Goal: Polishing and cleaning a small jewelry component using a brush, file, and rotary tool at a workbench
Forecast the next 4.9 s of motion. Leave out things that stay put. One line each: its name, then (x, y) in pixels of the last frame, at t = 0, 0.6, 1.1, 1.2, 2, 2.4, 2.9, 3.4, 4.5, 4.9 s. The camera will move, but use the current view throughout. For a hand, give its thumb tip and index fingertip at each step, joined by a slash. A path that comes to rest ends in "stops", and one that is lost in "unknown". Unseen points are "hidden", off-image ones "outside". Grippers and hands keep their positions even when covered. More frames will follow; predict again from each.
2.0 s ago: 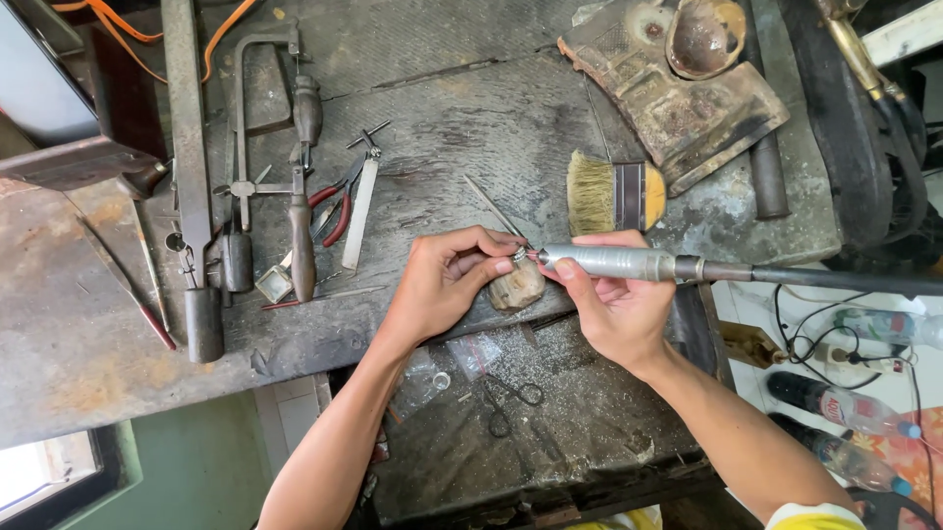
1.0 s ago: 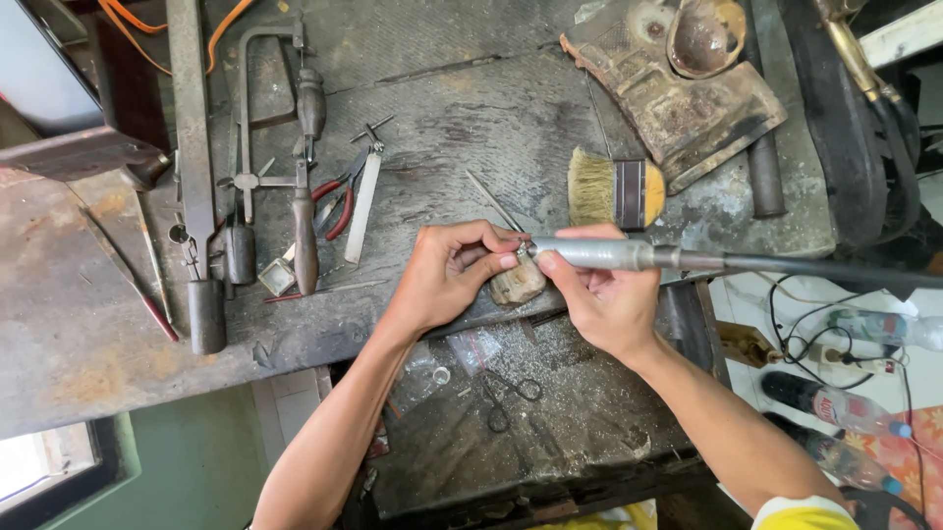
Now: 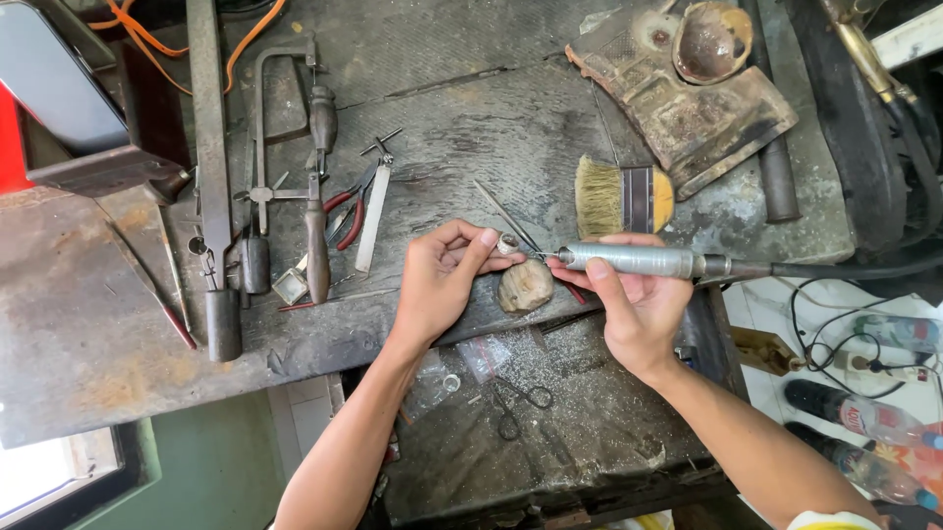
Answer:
small silver ring: (507, 244) (514, 247) (517, 259) stops
silver rotary tool handpiece: (634, 261) (640, 245) (625, 218) (622, 226) (623, 236) (615, 226) (617, 227) (621, 235) (603, 236) (617, 235)
left hand: (493, 235)/(504, 241) (508, 256)/(507, 238) (515, 267)/(511, 259) (516, 268)/(508, 262) (515, 266)/(507, 264) (516, 268)/(506, 265) (515, 266)/(505, 265) (516, 266)/(504, 267) (515, 266)/(504, 267) (518, 265)/(511, 257)
right hand: (588, 267)/(595, 244) (598, 242)/(632, 225) (612, 172)/(597, 214) (601, 185)/(597, 224) (592, 203)/(595, 234) (567, 203)/(583, 232) (574, 210)/(588, 235) (574, 216)/(588, 242) (550, 221)/(571, 247) (569, 216)/(584, 243)

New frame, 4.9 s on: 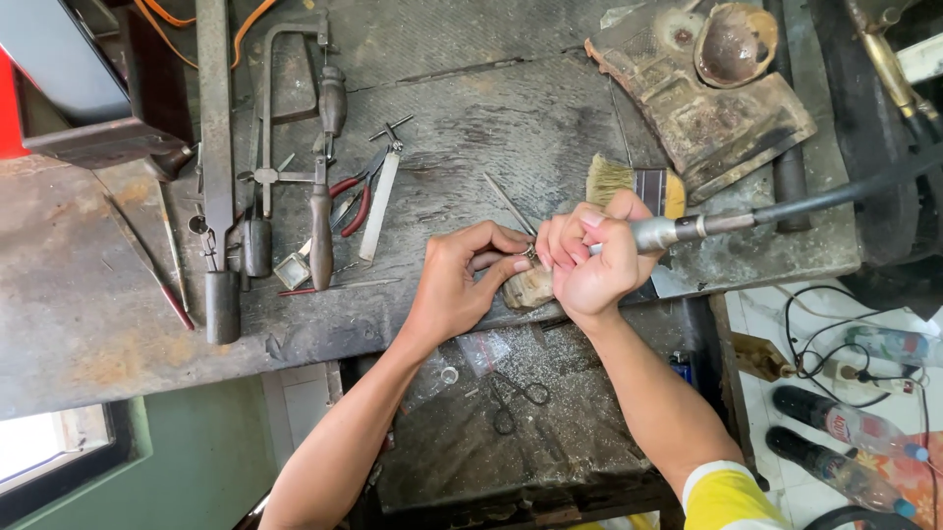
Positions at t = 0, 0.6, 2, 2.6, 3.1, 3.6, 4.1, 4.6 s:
silver rotary tool handpiece: (634, 237) (647, 233) (614, 233) (636, 240) (621, 234) (620, 235) (631, 239) (632, 240)
right hand: (586, 215)/(598, 243) (621, 189)/(615, 229) (565, 209)/(577, 242) (591, 212)/(599, 243) (572, 210)/(589, 241) (572, 210)/(586, 243) (587, 212)/(597, 244) (589, 212)/(598, 244)

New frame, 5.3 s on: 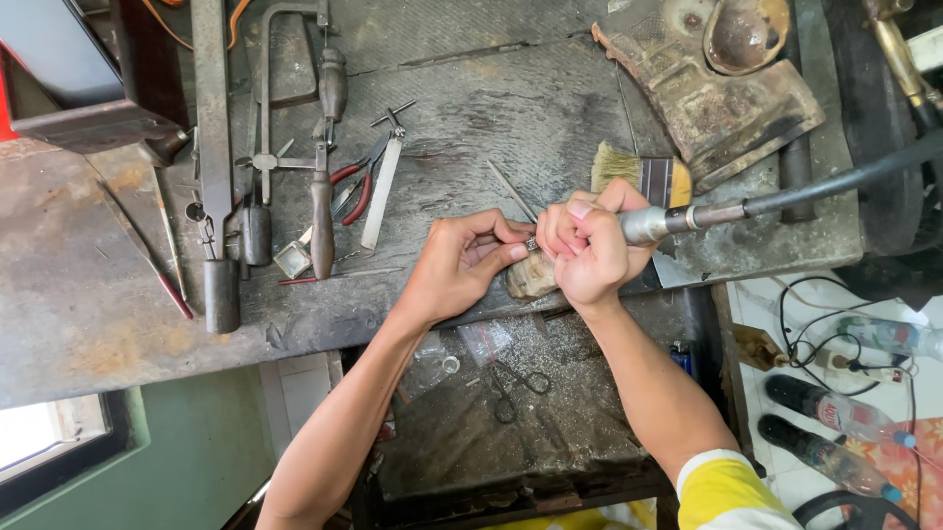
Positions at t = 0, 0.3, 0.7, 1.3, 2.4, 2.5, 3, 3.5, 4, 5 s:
silver rotary tool handpiece: (626, 228) (621, 226) (626, 228) (641, 230) (642, 231) (642, 230) (630, 228) (647, 231) (759, 105) (755, 87)
wide brush with yellow handle: (642, 177) (642, 177) (642, 177) (642, 177) (642, 177) (642, 177) (642, 177) (642, 177) (642, 177) (644, 203)
right hand: (575, 203)/(594, 236) (570, 201)/(587, 233) (577, 203)/(591, 235) (597, 203)/(606, 234) (597, 206)/(606, 235) (599, 204)/(607, 234) (578, 206)/(595, 235) (599, 202)/(609, 233) (832, 71)/(793, 83) (631, 258)/(660, 189)

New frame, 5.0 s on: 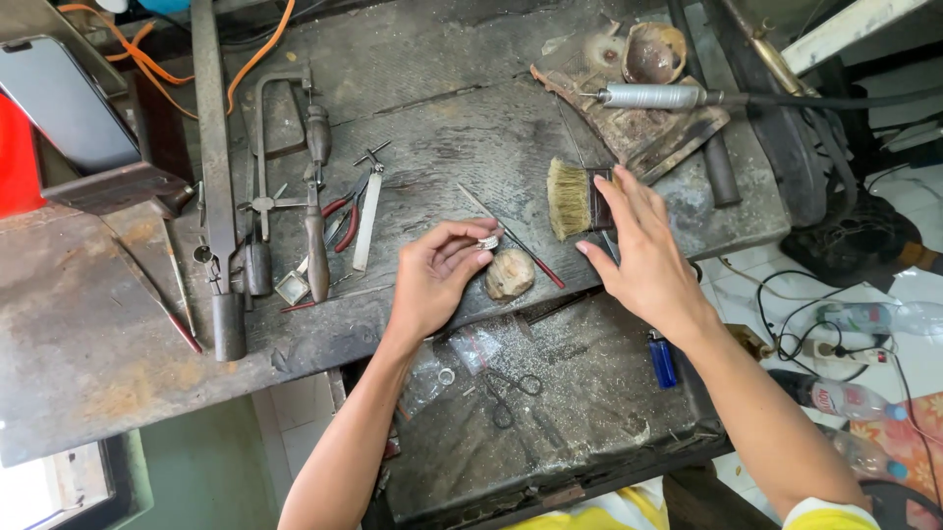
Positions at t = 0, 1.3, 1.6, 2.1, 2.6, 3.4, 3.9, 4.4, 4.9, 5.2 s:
small silver ring: (489, 243) (469, 278) (469, 278) (469, 278) (469, 278) (475, 284) (485, 356) (482, 362) (451, 349) (466, 352)
wide brush with yellow handle: (588, 199) (676, 246) (672, 232) (493, 143) (494, 205) (539, 193) (577, 268) (570, 292) (530, 355) (533, 310)
needle file with red handle: (511, 236) (522, 242) (510, 241) (395, 123) (391, 139) stops
left hand: (491, 254)/(488, 234) (482, 220)/(493, 219) (475, 237)/(492, 228) (386, 165)/(381, 154) (400, 183)/(391, 167) (482, 298)/(477, 273) (495, 374)/(485, 349) (488, 372)/(491, 348) (456, 345)/(463, 354) (463, 357)/(477, 362)
right hand: (584, 245)/(597, 184) (670, 269)/(691, 242) (667, 251)/(689, 223) (515, 142)/(503, 133) (526, 190)/(488, 226) (581, 193)/(536, 184) (628, 267)/(574, 255) (591, 301)/(555, 283) (553, 368)/(544, 350) (541, 328)/(549, 312)

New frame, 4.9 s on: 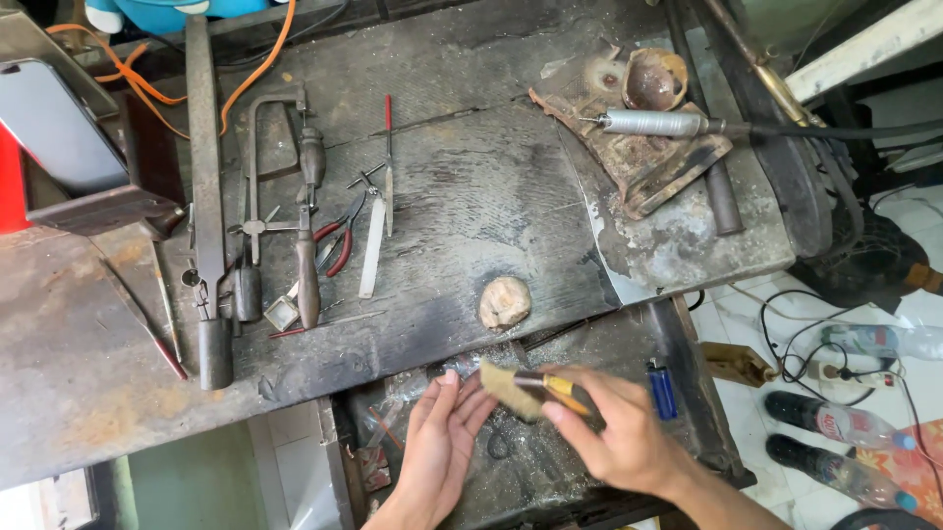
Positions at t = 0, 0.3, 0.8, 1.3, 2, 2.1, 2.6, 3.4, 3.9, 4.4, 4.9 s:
small silver ring: (446, 377) (461, 382) (486, 396) (493, 398) (503, 414) (497, 407) (411, 367) (393, 313) (366, 348) (328, 349) (354, 378)
wide brush with yellow handle: (528, 389) (530, 346) (447, 295) (413, 331) (438, 220) (466, 195) (443, 253) (421, 224) (373, 261) (360, 291) (431, 359)
left hand: (452, 375)/(458, 384) (458, 390)/(472, 396) (493, 408)/(482, 409) (487, 407)/(494, 403) (508, 425)/(498, 422) (502, 418)/(496, 412) (410, 380)/(404, 383) (400, 326)/(389, 319) (365, 357)/(362, 361) (329, 361)/(330, 362) (358, 382)/(350, 392)
right hand: (550, 405)/(541, 384) (538, 367)/(547, 349) (485, 274)/(446, 294) (454, 300)/(411, 339) (469, 220)/(446, 214) (488, 209)/(490, 205) (451, 284)/(417, 250) (469, 263)/(444, 229) (422, 260)/(362, 256) (399, 273)/(359, 294) (471, 330)/(425, 368)

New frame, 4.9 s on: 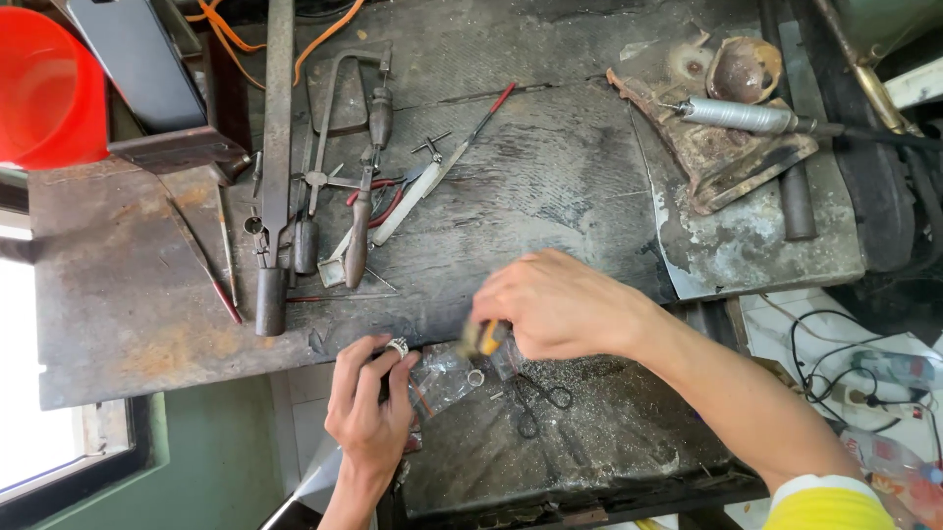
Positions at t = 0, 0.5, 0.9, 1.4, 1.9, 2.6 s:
small silver ring: (398, 347) (462, 364) (513, 376) (487, 319) (472, 311) hidden
wide brush with yellow handle: (482, 337) (549, 327) (609, 299) (558, 342) (528, 217) (523, 337)
left hand: (406, 352)/(397, 360) (470, 355)/(504, 334) (516, 384)/(515, 363) (498, 332)/(483, 304) (477, 322)/(452, 278) (491, 344)/(489, 315)
right hand: (525, 312)/(474, 345) (597, 340)/(549, 327) (651, 309)/(603, 300) (578, 367)/(549, 353) (514, 246)/(501, 201) (540, 358)/(545, 310)

